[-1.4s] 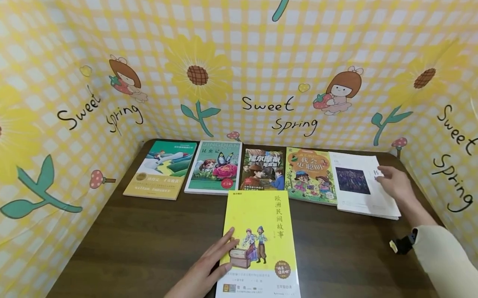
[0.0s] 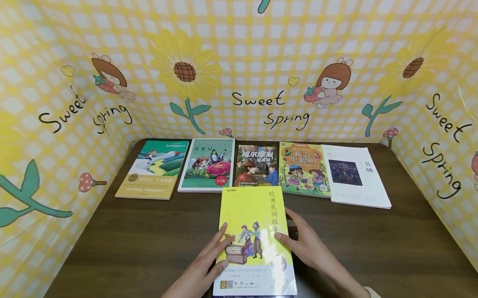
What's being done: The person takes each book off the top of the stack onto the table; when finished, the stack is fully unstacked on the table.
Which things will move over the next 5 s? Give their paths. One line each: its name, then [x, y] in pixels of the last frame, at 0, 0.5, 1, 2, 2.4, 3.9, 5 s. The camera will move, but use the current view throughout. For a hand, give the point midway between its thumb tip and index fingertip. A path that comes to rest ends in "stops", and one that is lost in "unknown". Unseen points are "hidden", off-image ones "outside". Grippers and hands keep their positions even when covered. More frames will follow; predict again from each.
yellow book with two figures: [254, 238] [258, 240] [261, 240] [262, 241] [262, 240] [306, 239] [371, 244]
right hand: [270, 218] [271, 216] [272, 216] [276, 217] [276, 222] [321, 216] [385, 228]

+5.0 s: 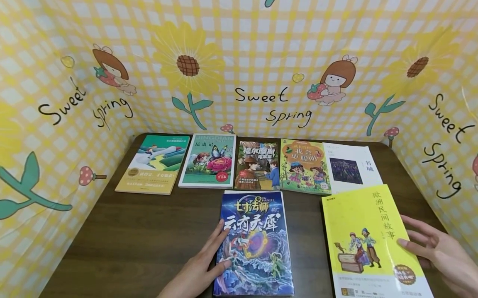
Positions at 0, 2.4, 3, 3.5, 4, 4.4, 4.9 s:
yellow book with two figures: [371, 243] hidden [384, 252] stops

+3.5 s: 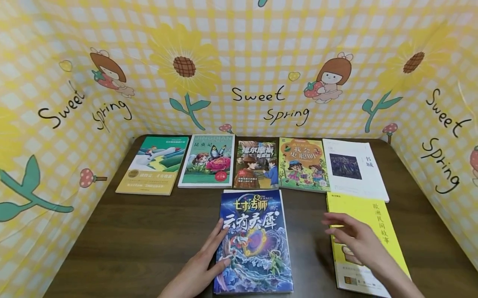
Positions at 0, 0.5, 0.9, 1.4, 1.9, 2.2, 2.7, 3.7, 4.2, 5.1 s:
dark blue fantasy book: [253, 240] [253, 240] [253, 240] [253, 240] [253, 240] [246, 240] [255, 241] [319, 239] [314, 239] [312, 239]
right hand: [317, 219] [298, 230] [306, 231] [302, 231] [265, 233] [261, 234] [272, 239] [333, 232] [327, 230] [327, 236]

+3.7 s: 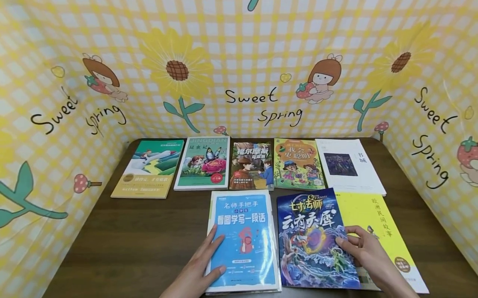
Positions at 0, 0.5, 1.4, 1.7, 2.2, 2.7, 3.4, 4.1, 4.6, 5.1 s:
right hand: [328, 230] [322, 228] [323, 234] [321, 235] [312, 230] [287, 231] [261, 233] [259, 232] stops

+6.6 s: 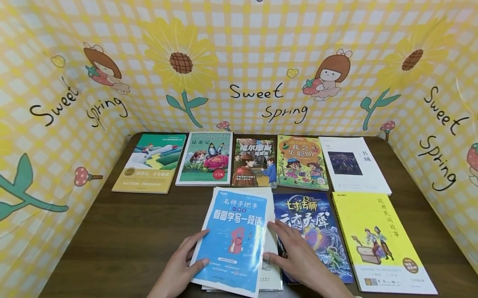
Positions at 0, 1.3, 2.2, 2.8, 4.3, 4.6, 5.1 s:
light blue workbook: [232, 238] [182, 234] [178, 235] stops
left hand: [203, 242] [142, 242] [141, 243] [146, 243] [148, 245] [160, 246] [201, 259]

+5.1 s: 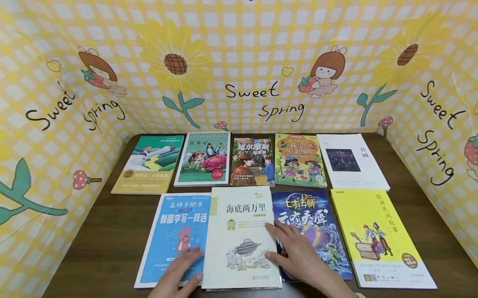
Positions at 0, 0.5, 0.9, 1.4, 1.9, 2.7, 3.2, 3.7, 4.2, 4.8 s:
left hand: [200, 259] [212, 260] [204, 250] [204, 245] [215, 252] [213, 246] stops

